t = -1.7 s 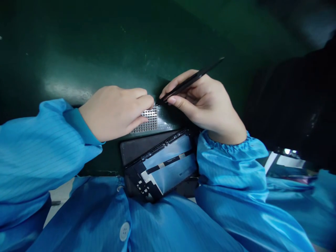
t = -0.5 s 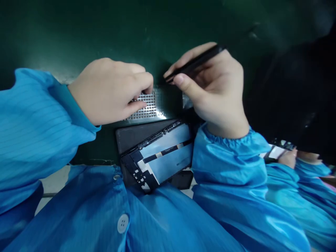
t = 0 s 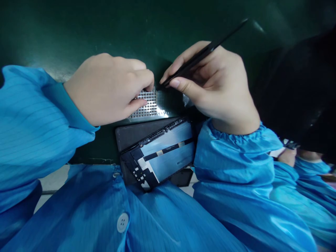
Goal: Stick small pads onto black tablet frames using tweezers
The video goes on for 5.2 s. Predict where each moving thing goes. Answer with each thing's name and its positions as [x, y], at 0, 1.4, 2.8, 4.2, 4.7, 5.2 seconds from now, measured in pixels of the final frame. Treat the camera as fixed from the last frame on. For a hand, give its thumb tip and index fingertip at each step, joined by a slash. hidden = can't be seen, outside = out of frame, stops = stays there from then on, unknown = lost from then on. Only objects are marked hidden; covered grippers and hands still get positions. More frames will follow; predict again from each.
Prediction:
black tweezers: [202, 55] [200, 58] [207, 66] [237, 126] [271, 115] [207, 70]
clear sheet of small pads: [138, 105] [138, 107] [136, 107] [130, 105] [131, 105] [135, 107]
left hand: [141, 96]/[142, 91] [142, 96]/[141, 92] [146, 95]/[145, 89] [148, 95]/[145, 84] [148, 96]/[144, 88] [145, 98]/[145, 90]
right hand: [165, 89]/[171, 78] [164, 88]/[168, 76] [172, 89]/[173, 83] [208, 121]/[213, 120] [205, 114]/[214, 106] [173, 94]/[174, 86]

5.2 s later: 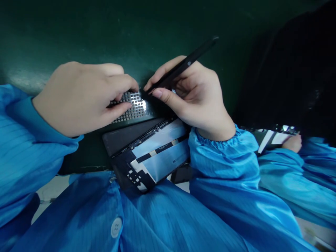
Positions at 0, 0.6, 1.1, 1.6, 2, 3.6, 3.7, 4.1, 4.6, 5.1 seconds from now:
black tweezers: [181, 67] [252, 142] [241, 160] [235, 184] [205, 213] hidden hidden [241, 144] [293, 109] [170, 70]
black tablet frame: [159, 151] hidden hidden hidden [199, 178] hidden hidden hidden hidden hidden
black tablet frame: hidden hidden hidden hidden hidden hidden hidden [193, 23] [154, 160] [154, 160]
clear sheet of small pads: [125, 109] [99, 95] [99, 95] [99, 95] [99, 95] [97, 105] [103, 103] [135, 131] [111, 115] [111, 113]
right hand: [150, 96]/[154, 86] [227, 143]/[230, 139] [214, 155]/[224, 153] [215, 174]/[210, 177] [194, 191]/[195, 171] unknown

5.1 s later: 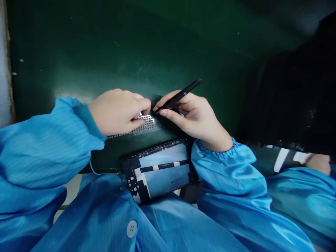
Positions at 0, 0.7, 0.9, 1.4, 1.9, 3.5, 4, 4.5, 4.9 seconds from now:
black tweezers: [177, 97] [174, 164] [172, 164] [175, 108] [178, 109] [179, 112] [219, 152] [212, 127] [183, 113]
clear sheet of small pads: [134, 125] [141, 121] [142, 122] [138, 125] [139, 125] [141, 124] [139, 122] [137, 120] [139, 124]
left hand: [142, 119]/[137, 117] [142, 119]/[142, 113] [142, 118]/[142, 113] [140, 122]/[138, 115] [142, 121]/[137, 117] [142, 117]/[143, 115] unknown
right hand: [158, 114]/[155, 109] [154, 161]/[158, 158] [151, 160]/[154, 156] [154, 122]/[157, 115] [157, 125]/[162, 118] [154, 129]/[160, 121] [193, 146]/[198, 143] [179, 134]/[180, 127] [159, 127]/[161, 120]

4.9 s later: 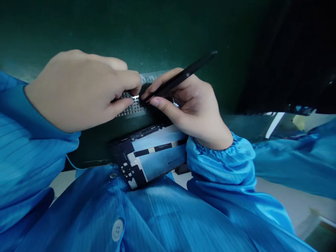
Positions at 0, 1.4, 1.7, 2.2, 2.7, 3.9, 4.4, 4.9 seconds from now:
black tweezers: [180, 78] [242, 130] [181, 87] [221, 91] [232, 171] hidden hidden outside
black tablet frame: [156, 151] [156, 151] [156, 151] [156, 151] [171, 144] hidden hidden hidden
clear sheet of small pads: [125, 105] [119, 102] [124, 105] [119, 102] [100, 97] [100, 97] [101, 101] [101, 98]
left hand: [127, 92]/[119, 95] [131, 94]/[127, 88] [126, 92]/[125, 93] [133, 93]/[127, 93] [162, 155]/[144, 126] [84, 35]/[66, 5] [130, 98]/[121, 86] [131, 105]/[122, 96]
right hand: [147, 103]/[149, 94] [195, 121]/[204, 113] [149, 105]/[148, 100] [191, 110]/[187, 102] [209, 164]/[216, 164] unknown

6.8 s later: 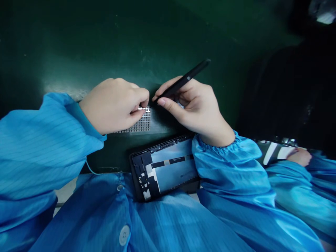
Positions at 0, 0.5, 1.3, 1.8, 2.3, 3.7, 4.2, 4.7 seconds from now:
black tweezers: [181, 83] [195, 90] [197, 161] [184, 91] [212, 147] [185, 94] [235, 148] [216, 105]
clear sheet of small pads: [134, 122] [135, 122] [135, 120] [134, 122] [136, 120] [136, 121] [141, 119] [139, 120]
right hand: [156, 101]/[155, 96] [167, 109]/[169, 103] [164, 151]/[168, 142] [157, 107]/[158, 101] [185, 142]/[188, 137] [163, 112]/[164, 105] [205, 141]/[211, 136] [180, 119]/[179, 113]

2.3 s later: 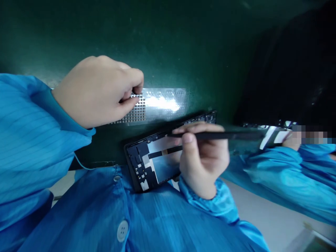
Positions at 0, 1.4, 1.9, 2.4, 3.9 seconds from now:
black tweezers: [213, 135] [183, 73] [237, 135] [220, 84] [270, 110]
left hand: [132, 95]/[130, 94] [140, 97]/[132, 94] [138, 94]/[127, 93] [139, 93]/[129, 93] [138, 97]/[129, 93]
right hand: [183, 131]/[186, 126] [157, 97]/[158, 90] [204, 128]/[211, 123] [177, 105]/[176, 99] [203, 114]/[206, 110]

